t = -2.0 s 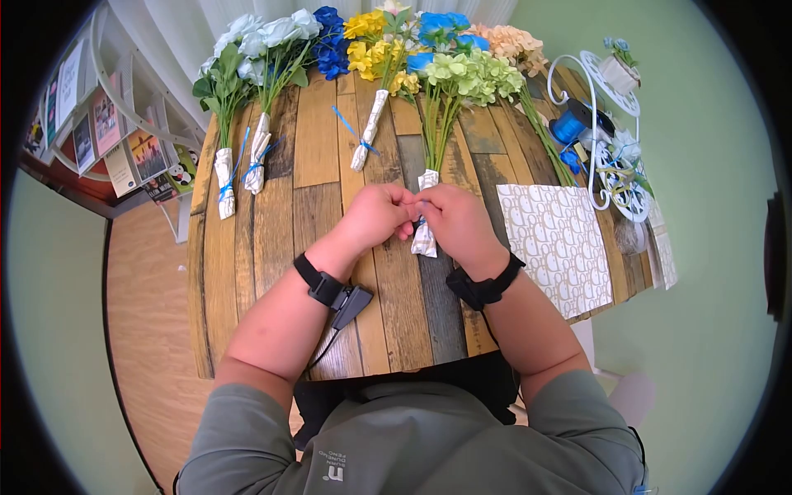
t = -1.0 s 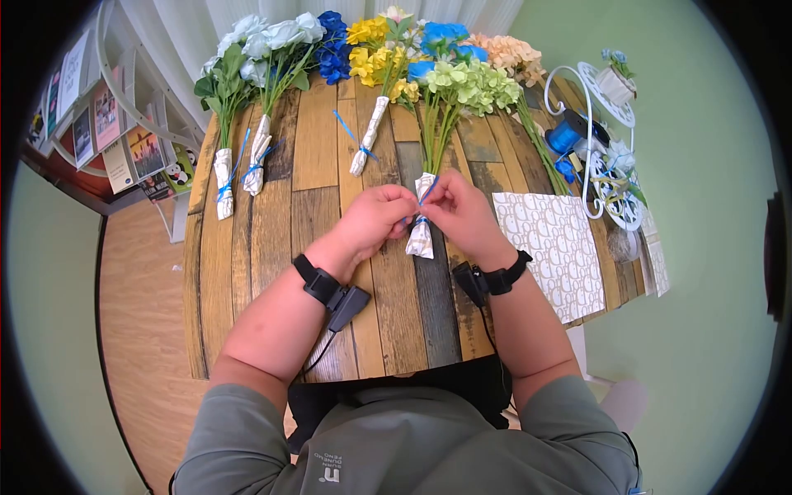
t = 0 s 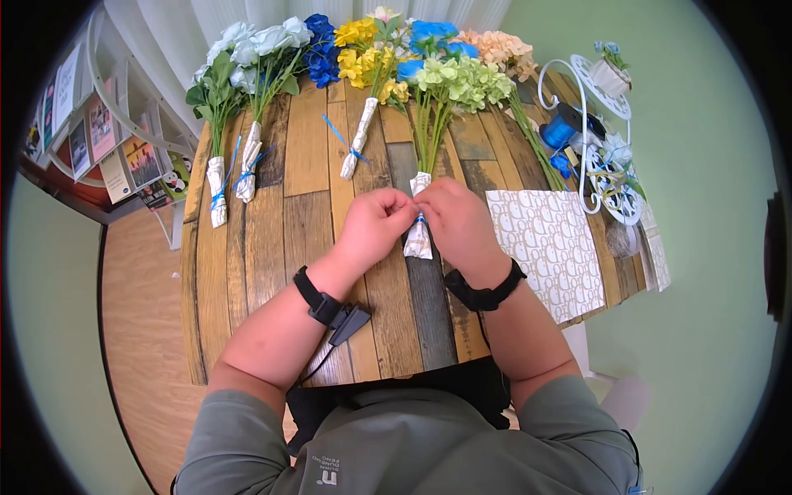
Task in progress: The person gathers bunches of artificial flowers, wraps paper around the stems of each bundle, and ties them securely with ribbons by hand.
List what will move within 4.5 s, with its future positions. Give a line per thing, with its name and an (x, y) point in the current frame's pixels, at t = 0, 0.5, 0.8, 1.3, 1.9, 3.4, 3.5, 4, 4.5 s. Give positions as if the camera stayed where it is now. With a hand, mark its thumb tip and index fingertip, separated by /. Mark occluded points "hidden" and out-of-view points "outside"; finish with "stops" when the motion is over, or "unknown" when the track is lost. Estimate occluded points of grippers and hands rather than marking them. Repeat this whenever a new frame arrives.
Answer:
right hand: (425, 204)/(423, 202) (428, 201)/(428, 185) (426, 202)/(427, 188) (425, 201)/(427, 187) (423, 203)/(420, 188) (423, 205)/(420, 192) stops

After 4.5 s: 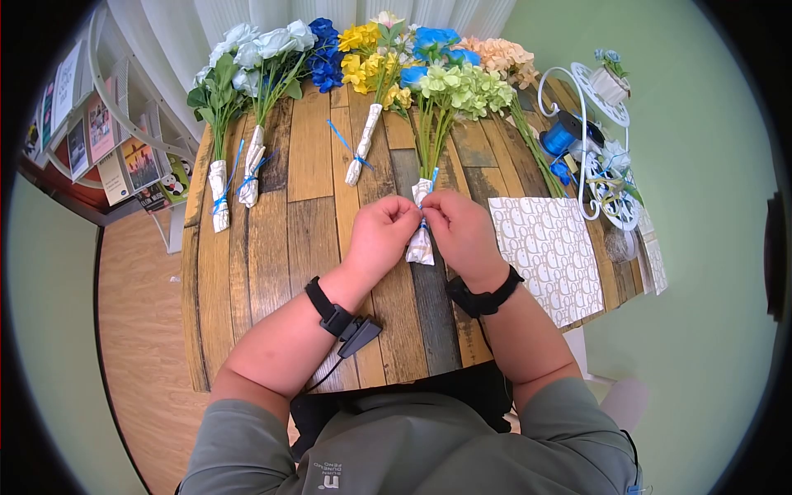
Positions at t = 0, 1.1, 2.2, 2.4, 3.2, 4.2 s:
right hand: (432, 210)/(428, 202) (430, 230)/(430, 234) (423, 232)/(426, 235) (425, 230)/(424, 232) (438, 233)/(429, 221) (418, 229)/(411, 217)

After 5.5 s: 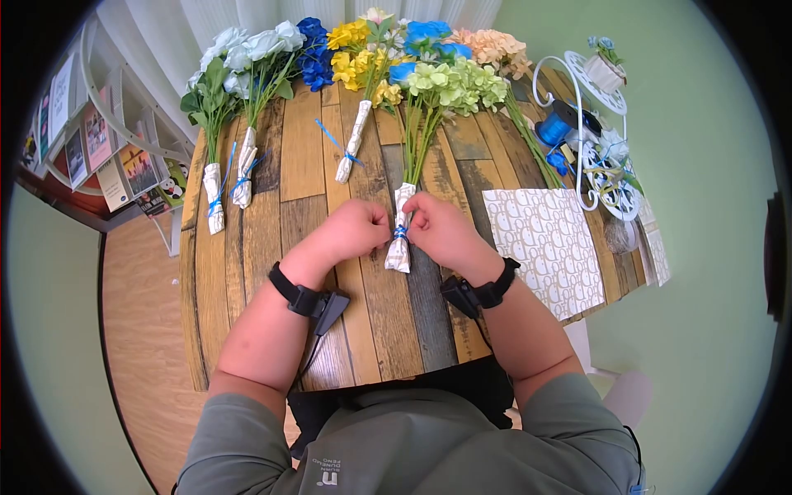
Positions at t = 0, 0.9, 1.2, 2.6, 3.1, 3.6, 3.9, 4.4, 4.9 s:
wrapped green and blue flower bouquet: (418, 142) (416, 143) (417, 144) (406, 137) (432, 131) (404, 81) (332, 73) (321, 91) (321, 91)
thin blue ribbon: (401, 231) (400, 235) (403, 232) (404, 227) (428, 226) (411, 218) (330, 161) (308, 177) (308, 177)
left hand: (387, 234)/(382, 239) (372, 231)/(369, 231) (376, 229)/(371, 230) (368, 200)/(363, 205) (369, 199)/(363, 203) (398, 220)/(394, 232) (407, 228)/(407, 236) stops
right hand: (412, 230)/(410, 214) (415, 235)/(412, 223) (417, 230)/(412, 216) (416, 201)/(428, 206) (420, 205)/(431, 201) (398, 171)/(403, 142) (320, 133)/(328, 122) (446, 115)/(444, 114) (534, 139)/(537, 137)

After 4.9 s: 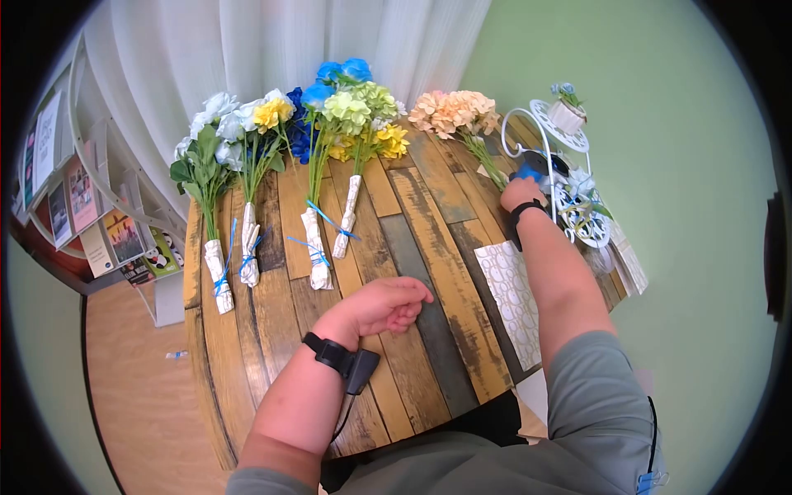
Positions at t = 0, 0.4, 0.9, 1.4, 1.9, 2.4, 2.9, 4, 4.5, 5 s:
peach flower bunch: (473, 140) (470, 133) (494, 65) (436, 80) (361, 86) (358, 91) (327, 132) (342, 114) (321, 122) (339, 200)
left hand: (421, 292)/(428, 300) (422, 290)/(428, 299) (421, 291)/(427, 300) (400, 268)/(407, 275) (436, 268)/(422, 222) (438, 219)/(435, 209) (432, 229)/(434, 210) (394, 253)/(467, 260) (450, 240)/(451, 245) (426, 213)/(455, 222)
right hand: (512, 192)/(513, 189) (503, 192)/(505, 194) (492, 153)/(495, 154) (426, 248)/(425, 244) (415, 268)/(413, 245) (396, 282)/(391, 261) (379, 290)/(373, 286) (382, 322)/(364, 296) (387, 285)/(388, 276) (384, 280)/(382, 277)

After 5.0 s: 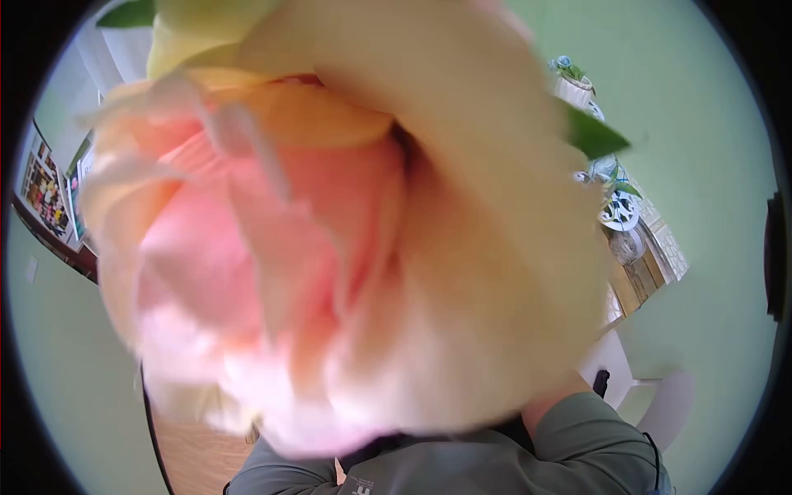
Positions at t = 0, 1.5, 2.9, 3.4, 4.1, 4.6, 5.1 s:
peach flower bunch: (334, 210) (376, 117) (310, 167) (310, 172) (321, 168) (264, 161) (316, 154)
patterned wrapping paper sheet with beige back: (553, 283) (553, 283) (549, 290) (549, 290) (542, 290) (450, 264) (456, 297)
left hand: (367, 217)/(413, 220) (400, 226)/(409, 243) (340, 229)/(354, 257) (339, 228)/(353, 257) (350, 227)/(360, 256) (299, 209)/(316, 232) (340, 204)/(358, 228)
right hand: (380, 278)/(381, 276) (380, 282)/(377, 279) (508, 322)/(526, 309) (522, 312)/(531, 303) (519, 306)/(519, 302) (519, 268)/(505, 255) (519, 286)/(513, 279)

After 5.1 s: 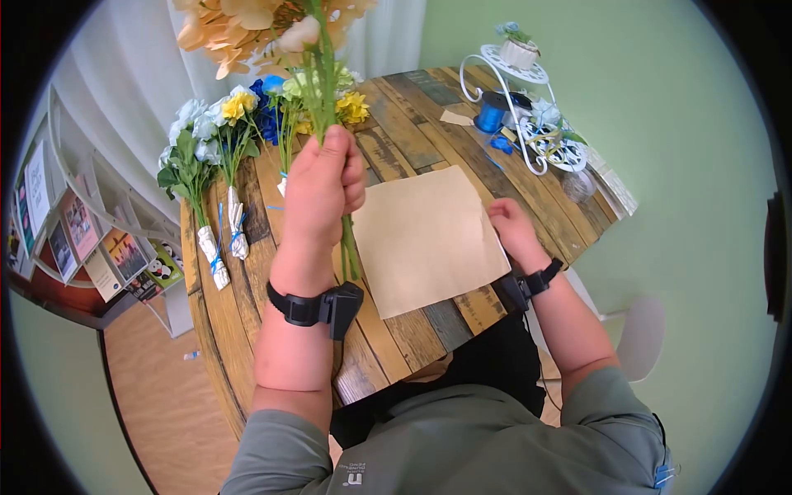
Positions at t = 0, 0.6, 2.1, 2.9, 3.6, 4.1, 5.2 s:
peach flower bunch: (312, 77) (312, 91) (409, 67) (351, 101) (344, 90) (345, 85) (339, 78)
patterned wrapping paper sheet with beige back: (427, 240) (432, 231) (439, 218) (430, 204) (425, 196) (428, 189) (438, 189)
left hand: (334, 124)/(350, 150) (347, 130)/(371, 157) (369, 205)/(370, 198) (366, 194)/(376, 183) (362, 175)/(369, 169) (343, 170)/(372, 157) (389, 186)/(393, 176)
right hand: (488, 220)/(481, 214) (364, 254)/(361, 252) (407, 188)/(406, 196) (382, 209)/(383, 217) (379, 215)/(379, 221) (383, 212)/(384, 216) (385, 215)/(383, 210)

